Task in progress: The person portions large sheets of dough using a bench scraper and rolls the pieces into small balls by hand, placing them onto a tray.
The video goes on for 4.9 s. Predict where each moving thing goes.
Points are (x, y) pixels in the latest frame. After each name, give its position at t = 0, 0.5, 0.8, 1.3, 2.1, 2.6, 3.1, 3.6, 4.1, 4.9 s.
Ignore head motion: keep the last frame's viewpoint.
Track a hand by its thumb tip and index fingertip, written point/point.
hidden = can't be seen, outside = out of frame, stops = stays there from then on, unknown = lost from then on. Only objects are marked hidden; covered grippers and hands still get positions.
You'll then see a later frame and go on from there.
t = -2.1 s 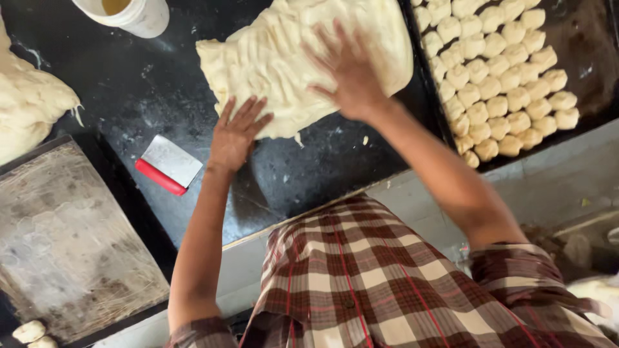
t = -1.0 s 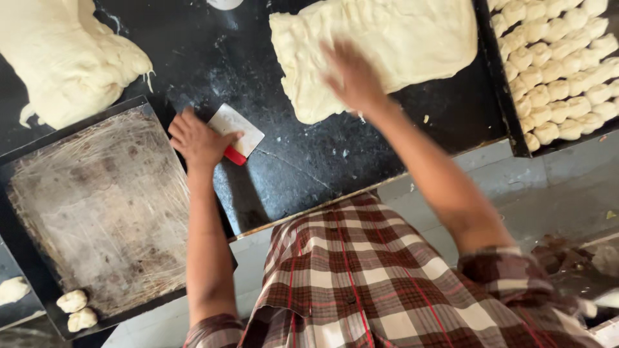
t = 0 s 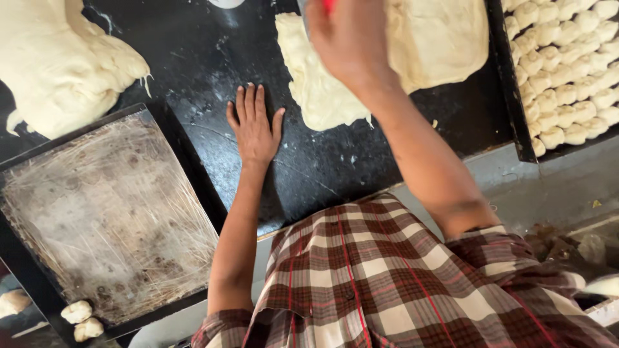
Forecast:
red-handled bench scraper: (314, 10) (282, 19) (293, 40) (305, 51) (322, 68) (336, 35) (349, 4) outside (370, 35) hidden
left hand: (281, 109)/(258, 86) (275, 110)/(254, 90) (276, 112)/(255, 92) (271, 109)/(251, 91) (259, 96)/(241, 78) (259, 96)/(242, 79) (261, 98)/(243, 79) (260, 102)/(243, 83) (265, 102)/(248, 84) (267, 108)/(250, 92)
right hand: (315, 4)/(326, 3) (299, 47)/(301, 15) (309, 63)/(311, 38) (310, 11)/(317, 12) (331, 76)/(333, 51) (341, 44)/(344, 25) unknown

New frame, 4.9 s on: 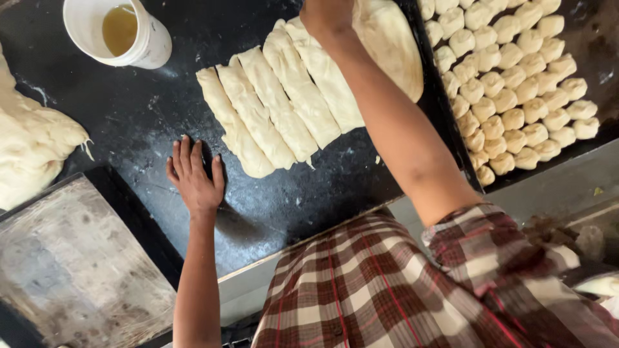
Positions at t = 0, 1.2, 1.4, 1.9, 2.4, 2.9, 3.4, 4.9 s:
red-handled bench scraper: hidden (372, 4) (385, 42) (401, 43) (417, 45) (421, 61) (295, 68) (295, 68)
long dough strip: hidden hidden hidden hidden (393, 51) (393, 51) (396, 68) (411, 140)
left hand: (215, 155)/(195, 140) (216, 157)/(197, 139) (218, 153)/(198, 135) (219, 153)/(198, 135) (220, 154)/(200, 138) (218, 148)/(198, 131) (220, 149)/(200, 132) (354, 172)/(345, 157)
right hand: (310, 12)/(312, 4) (378, 34)/(382, 20) (386, 46)/(401, 19) unknown

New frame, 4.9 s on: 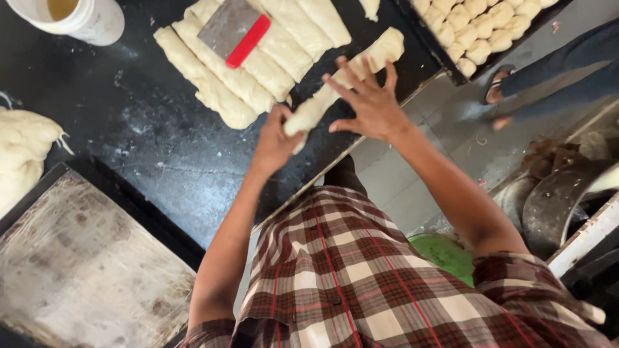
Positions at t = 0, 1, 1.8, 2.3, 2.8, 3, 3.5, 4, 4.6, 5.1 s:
red-handled bench scraper: (234, 33) hidden (309, 88) (333, 73) (362, 45) (360, 48) (262, 41) stops
long dough strip: (343, 82) (299, 98) (365, 70) (365, 70) hidden hidden hidden hidden hidden hidden
small dough piece: hidden hidden (264, 146) (256, 110) (263, 87) (264, 89) (255, 107) (232, 130) (308, 71) hidden
left hand: (303, 132)/(289, 120) (243, 151)/(230, 133) (262, 148)/(246, 120) (239, 118)/(238, 93) (256, 100)/(248, 82) (269, 102)/(251, 81) (258, 116)/(251, 91) (242, 127)/(229, 111) (308, 89)/(319, 60) (324, 29)/outside

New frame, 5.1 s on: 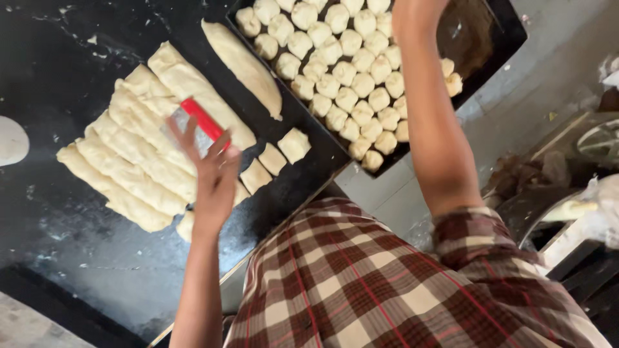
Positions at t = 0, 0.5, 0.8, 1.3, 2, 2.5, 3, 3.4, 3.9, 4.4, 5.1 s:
small dough piece: (186, 226) (188, 223) (164, 242) (113, 276) (168, 242) (238, 206) hidden hidden hidden hidden hidden
small dough piece: (256, 181) (256, 181) (256, 181) (256, 181) (256, 181) (256, 181) (256, 181) (203, 216) (169, 216) (174, 209) (225, 190)
left hand: (236, 151)/(199, 119) (204, 228)/(181, 222) (189, 242)/(170, 238) (152, 262)/(142, 244) (189, 221)/(182, 207) (256, 188)/(260, 158) (256, 205)/(235, 168) (195, 235)/(173, 225) (113, 260)/(100, 242) (125, 247)/(109, 244) (169, 241)/(177, 214)

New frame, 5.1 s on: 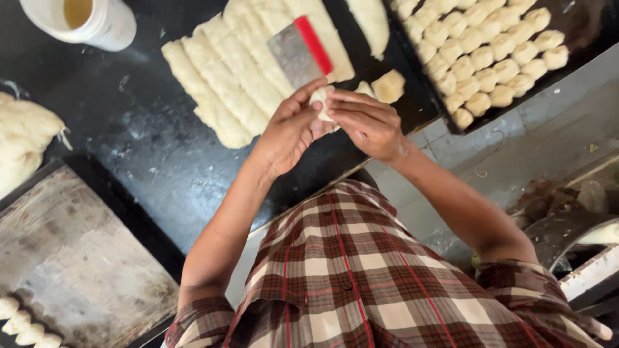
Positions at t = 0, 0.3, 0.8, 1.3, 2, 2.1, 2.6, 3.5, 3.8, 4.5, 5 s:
tapered dough strip: (370, 24) (370, 24) (370, 24) (370, 24) (370, 24) (370, 24) (370, 24) (370, 24) (370, 24) (305, 21) (310, 21)
small dough piece: (324, 102) (399, 85) hidden hidden hidden hidden hidden hidden hidden hidden hidden
small dough piece: hidden hidden hidden (313, 131) (242, 129) (247, 146) (299, 130) outside outside hidden hidden
small dough piece: (347, 91) (347, 91) (347, 91) (347, 91) (347, 91) (347, 91) hidden hidden (316, 124) (260, 108) (242, 111)
left hand: (317, 107)/(327, 82) (391, 96)/(404, 65) (388, 99)/(382, 69) (319, 146)/(304, 137) (246, 150)/(235, 118) (247, 147)/(246, 120) (298, 137)/(293, 117) (454, 73)/outside (332, 121)/(326, 97) (255, 110)/(250, 91) (237, 117)/(236, 91)
right hand: (332, 114)/(332, 103) (403, 86)/(408, 47) outside (329, 123)/(313, 106) (247, 140)/(238, 109) (246, 154)/(234, 125) (308, 125)/(305, 115) outside outside (282, 98)/(279, 93) (253, 140)/(247, 119)

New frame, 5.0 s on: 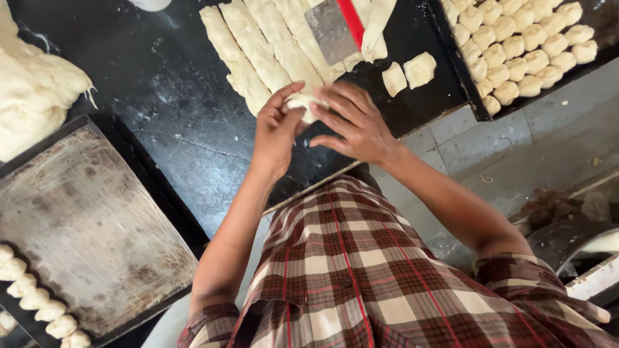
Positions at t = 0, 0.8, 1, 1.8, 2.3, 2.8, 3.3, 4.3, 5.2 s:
tapered dough strip: (378, 21) (378, 21) (378, 21) outside outside (366, 7) (372, 13) stops
small dough piece: (305, 104) (353, 108) (383, 71) outside hidden hidden hidden hidden hidden
small dough piece: (394, 79) (394, 79) (394, 79) (394, 79) (394, 79) (299, 99) (263, 134) (402, 87) hidden
small dough piece: (420, 70) (420, 70) (420, 70) (420, 70) (420, 70) (420, 70) (420, 70) (420, 70) (418, 122)
left hand: (307, 110)/(306, 84) (353, 115)/(348, 91) (380, 85)/(388, 58) (407, 48)/(390, 16) (406, 26)/(397, 20) (306, 94)/(305, 82) (246, 137)/(256, 122) (394, 93)/(396, 66) (442, 115)/(462, 93)
right hand: (320, 135)/(320, 113) (366, 111)/(365, 96) (390, 109)/(389, 95) outside (427, 97)/(424, 81) (372, 67)/(373, 51) (295, 135)/(294, 94) (406, 121)/(409, 110) outside

